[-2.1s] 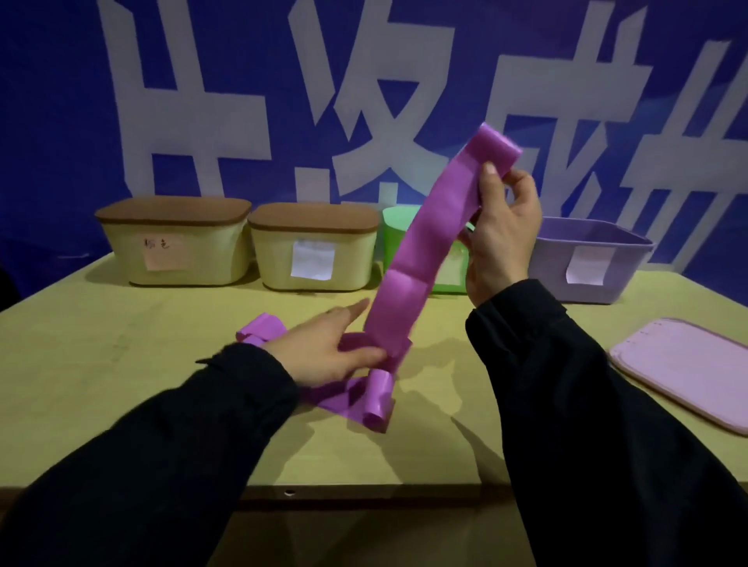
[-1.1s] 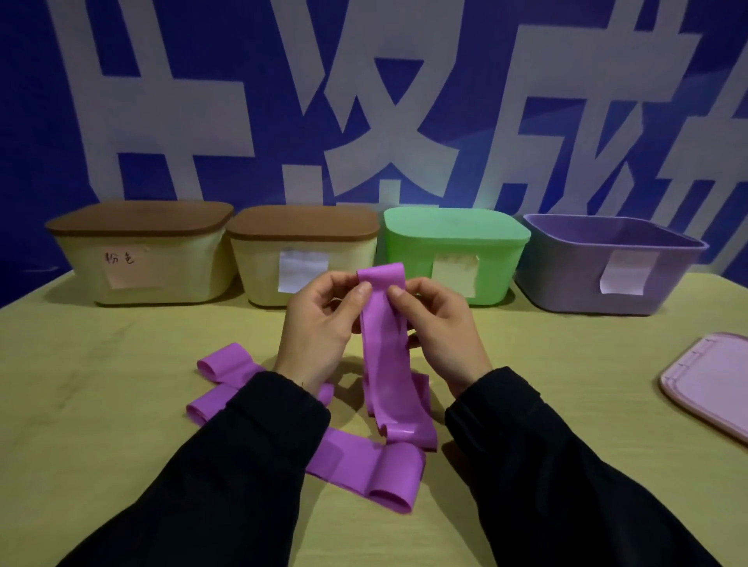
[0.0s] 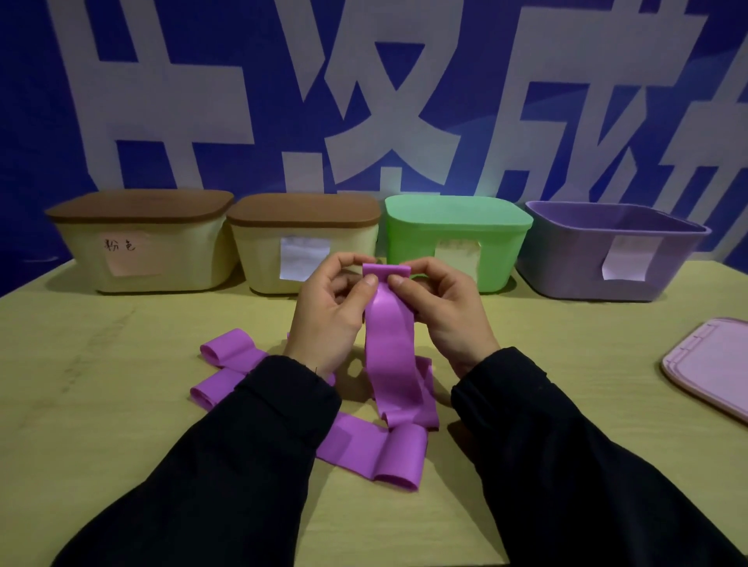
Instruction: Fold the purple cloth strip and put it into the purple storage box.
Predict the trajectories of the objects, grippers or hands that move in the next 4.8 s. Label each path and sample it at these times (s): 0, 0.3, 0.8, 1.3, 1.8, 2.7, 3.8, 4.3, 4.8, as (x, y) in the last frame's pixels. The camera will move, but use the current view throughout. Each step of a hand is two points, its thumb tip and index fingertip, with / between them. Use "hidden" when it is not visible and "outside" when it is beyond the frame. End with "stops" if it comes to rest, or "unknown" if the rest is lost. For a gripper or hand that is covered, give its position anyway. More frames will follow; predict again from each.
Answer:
purple cloth strip: (392, 345) (391, 352) (390, 349) (388, 351) (388, 349) (399, 325) (410, 326) (406, 322) (400, 313)
left hand: (374, 277)/(378, 265) (371, 286)/(384, 279) (378, 282)/(382, 266) (380, 283)/(382, 272) (378, 279)/(370, 260) (382, 285)/(386, 279) (379, 296)/(369, 276) (369, 289)/(377, 269) (383, 295)/(380, 268)
right hand: (392, 280)/(389, 275) (400, 281)/(386, 282) (391, 280)/(388, 271) (392, 292)/(391, 282) (395, 282)/(392, 272) (386, 283)/(376, 274) (389, 297)/(373, 283) (383, 296)/(383, 289) (393, 288)/(392, 293)

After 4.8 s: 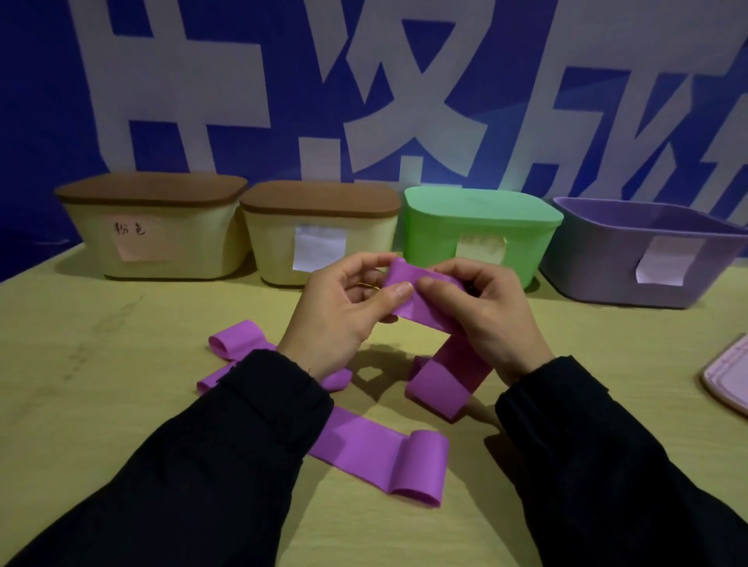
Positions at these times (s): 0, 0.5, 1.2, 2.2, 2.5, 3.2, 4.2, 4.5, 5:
left hand: (406, 289)/(403, 260) (407, 288)/(406, 261) (398, 280)/(404, 261) (410, 286)/(411, 259) (398, 283)/(404, 251) (402, 289)/(403, 261) (396, 288)/(410, 270) (410, 300)/(417, 272) (392, 289)/(406, 257)

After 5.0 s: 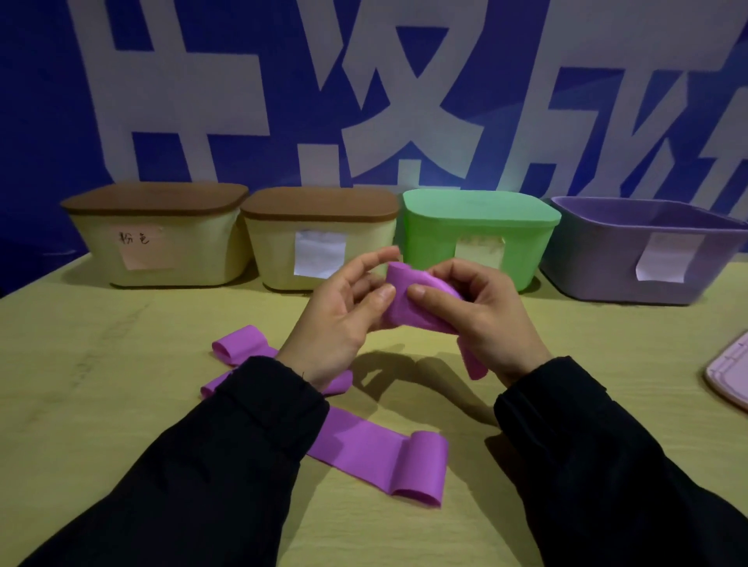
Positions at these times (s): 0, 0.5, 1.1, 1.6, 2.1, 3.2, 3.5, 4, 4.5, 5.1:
purple cloth strip: (411, 306) (413, 309) (407, 301) (409, 302) (402, 298) (405, 301) (409, 304) (399, 306) (398, 287) (404, 277)
left hand: (389, 291)/(403, 259) (400, 297)/(402, 261) (385, 286)/(400, 249) (402, 286)/(397, 256) (388, 283)/(390, 258) (397, 291)/(398, 261) (397, 291)/(399, 267) (383, 281)/(401, 255) (381, 272)/(370, 244) (391, 282)/(372, 249)
right hand: (410, 293)/(416, 291) (408, 286)/(408, 289) (407, 287)/(413, 284) (411, 283)/(416, 286) (408, 288)/(412, 288) (410, 285)/(398, 285) (409, 288)/(411, 291) (398, 293)/(408, 300) (422, 294)/(425, 277) (438, 276)/(440, 264)

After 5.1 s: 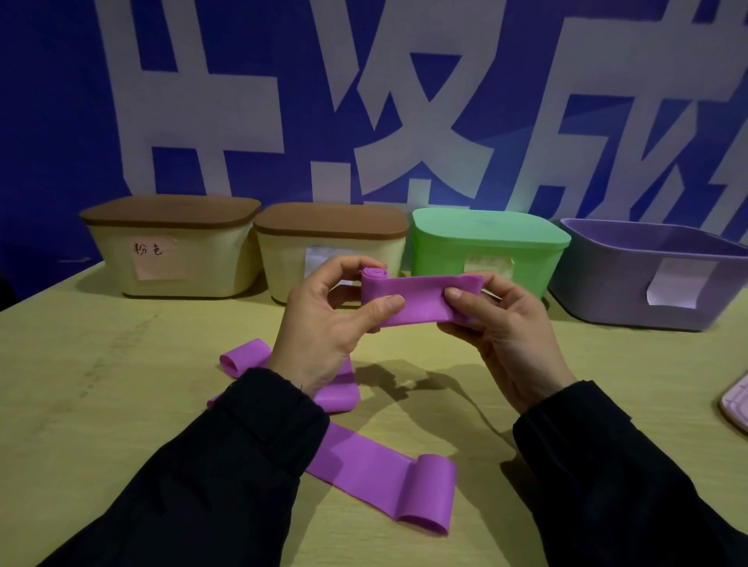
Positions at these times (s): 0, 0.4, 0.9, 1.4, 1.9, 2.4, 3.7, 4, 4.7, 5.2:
left hand: (402, 303)/(385, 269) (392, 293)/(383, 264) (401, 303)/(394, 271) (392, 297)/(391, 271) (395, 292)/(401, 261) (411, 306)/(402, 275) (393, 299)/(396, 268) (399, 303)/(389, 275) (405, 301)/(408, 272) (400, 302)/(398, 284)
right hand: (449, 298)/(451, 285) (453, 292)/(435, 283) (451, 290)/(440, 279) (426, 300)/(426, 301) (433, 293)/(425, 286) (432, 293)/(421, 290) (431, 297)/(425, 290) (418, 304)/(414, 301) (426, 297)/(427, 289) (421, 302)/(424, 292)

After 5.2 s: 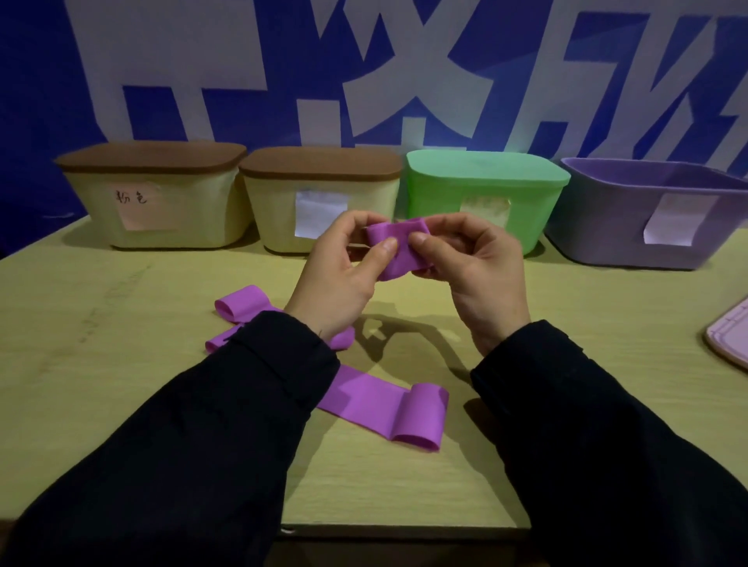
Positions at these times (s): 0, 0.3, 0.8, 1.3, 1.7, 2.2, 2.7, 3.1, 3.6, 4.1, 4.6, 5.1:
purple cloth strip: (399, 247) (405, 244) (392, 250) (510, 214) (644, 167) hidden hidden hidden hidden hidden hidden hidden
purple cloth strip: (250, 305) (250, 305) (250, 305) (250, 305) (250, 305) (250, 305) (250, 305) (290, 330) (303, 263) (412, 262) (426, 282) (421, 269)
purple cloth strip: (344, 392) (344, 392) (344, 392) (344, 392) (344, 392) (344, 392) (344, 392) (322, 373) (287, 367) (334, 349) (349, 376) (349, 376)
left hand: (393, 240)/(391, 222) (402, 247)/(401, 214) (392, 237)/(398, 220) (507, 206)/(514, 189) (636, 161)/(629, 152) (622, 184)/(616, 173) (499, 201)/(500, 210) (243, 291)/(226, 306) (295, 194)/(297, 194) (425, 228)/(409, 198) (337, 229)/(342, 233) (395, 235)/(412, 224)
right hand: (414, 239)/(417, 229) (415, 236)/(430, 229) (397, 256)/(410, 250) (523, 224)/(529, 215) (645, 179)/(658, 176) (636, 168)/(631, 173) (502, 197)/(503, 202) (327, 285)/(326, 292) (351, 257)/(353, 231) (420, 207)/(407, 207) (443, 209)/(425, 207) (432, 215)/(423, 227)

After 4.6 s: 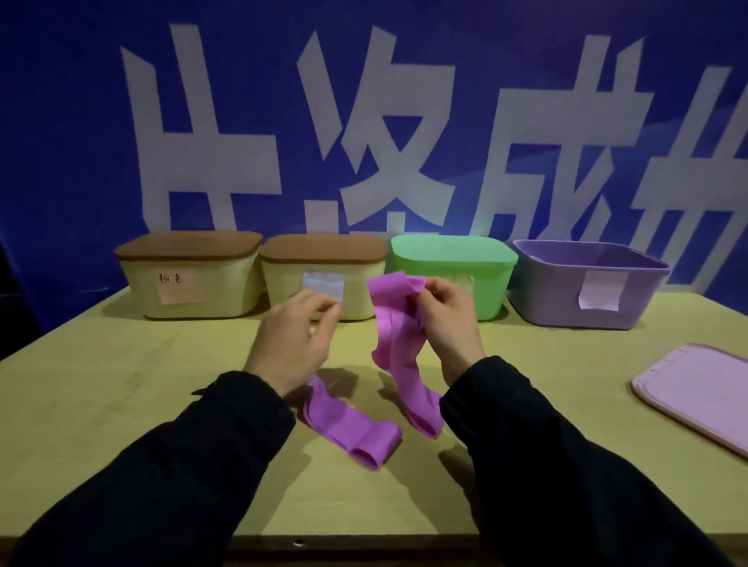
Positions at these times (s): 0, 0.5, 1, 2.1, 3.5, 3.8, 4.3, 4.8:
purple cloth strip: (401, 345) (398, 335) (384, 341) (380, 338) (385, 350) stops
left hand: (336, 307)/(340, 309) (380, 308)/(392, 300) (360, 311)/(362, 294) (369, 297)/(358, 271) (382, 303)/(382, 296) stops
right hand: (414, 290)/(400, 289) (407, 293)/(400, 301) (402, 301)/(400, 309) (393, 300)/(393, 298) (395, 303)/(390, 304) stops

